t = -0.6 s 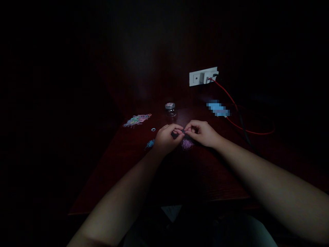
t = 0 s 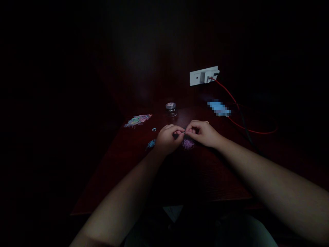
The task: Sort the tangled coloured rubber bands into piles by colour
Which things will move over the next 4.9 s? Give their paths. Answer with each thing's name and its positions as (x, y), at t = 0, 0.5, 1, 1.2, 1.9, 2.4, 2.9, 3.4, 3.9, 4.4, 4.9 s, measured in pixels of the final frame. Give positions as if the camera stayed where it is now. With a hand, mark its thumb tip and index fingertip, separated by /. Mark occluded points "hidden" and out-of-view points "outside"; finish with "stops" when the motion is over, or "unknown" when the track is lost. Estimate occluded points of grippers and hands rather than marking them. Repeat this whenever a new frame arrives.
green rubber band: (185, 132) (185, 133) (185, 135) (184, 135) (179, 143) (168, 138) (188, 127) stops
small yellow rubber band: (184, 133) (183, 133) (167, 135) (160, 133) (168, 142) (166, 139) (168, 141) (169, 142) hidden hidden hidden
left hand: (183, 134)/(184, 132) (182, 134)/(181, 134) (166, 134)/(166, 135) (159, 134)/(162, 133) (166, 144)/(170, 142) (164, 140)/(168, 139) (163, 141)/(170, 139) (169, 141)/(170, 142) (169, 141)/(170, 141) (167, 141)/(168, 140) (167, 139)/(167, 139)
right hand: (186, 133)/(186, 134) (187, 132)/(187, 134) (186, 135)/(187, 136) (186, 135)/(187, 136) (182, 143)/(180, 145) (172, 139)/(169, 140) (191, 128)/(189, 128) (198, 119)/(196, 121) (200, 118)/(198, 120) (198, 120)/(197, 122) (197, 121)/(197, 123)

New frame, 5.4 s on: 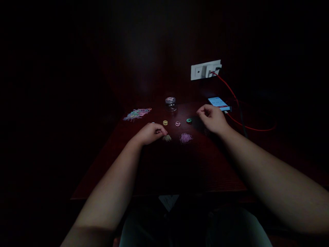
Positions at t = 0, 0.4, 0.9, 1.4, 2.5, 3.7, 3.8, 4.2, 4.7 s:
left hand: (165, 134)/(166, 136) (162, 134)/(169, 130) (170, 143)/(173, 135) (169, 142)/(173, 134) (172, 142)/(173, 135) (172, 141)/(175, 134) (172, 141)/(174, 134) (173, 139)/(174, 133) (160, 133)/(163, 132)

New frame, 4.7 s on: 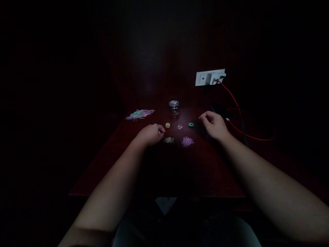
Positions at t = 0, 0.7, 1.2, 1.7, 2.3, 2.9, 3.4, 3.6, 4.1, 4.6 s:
small tangle of coloured rubber bands: hidden hidden hidden hidden hidden (140, 115) (184, 127) (185, 128) stops
left hand: (162, 135)/(165, 134) (165, 135)/(168, 135) (166, 130)/(169, 131) (142, 120)/(145, 117) (141, 119)/(142, 117) (144, 116)/(143, 117) (182, 122)/(180, 121) (183, 128)/(180, 126) (182, 127)/(182, 126) (184, 131)/(184, 130)
right hand: (202, 118)/(200, 120) (227, 112)/(224, 104) (203, 118)/(199, 118) (197, 118)/(196, 117) (196, 119)/(195, 117) (208, 113)/(205, 112) (187, 130)/(185, 127) (187, 130)/(186, 127) (187, 130)/(186, 130) (187, 129)/(187, 130)

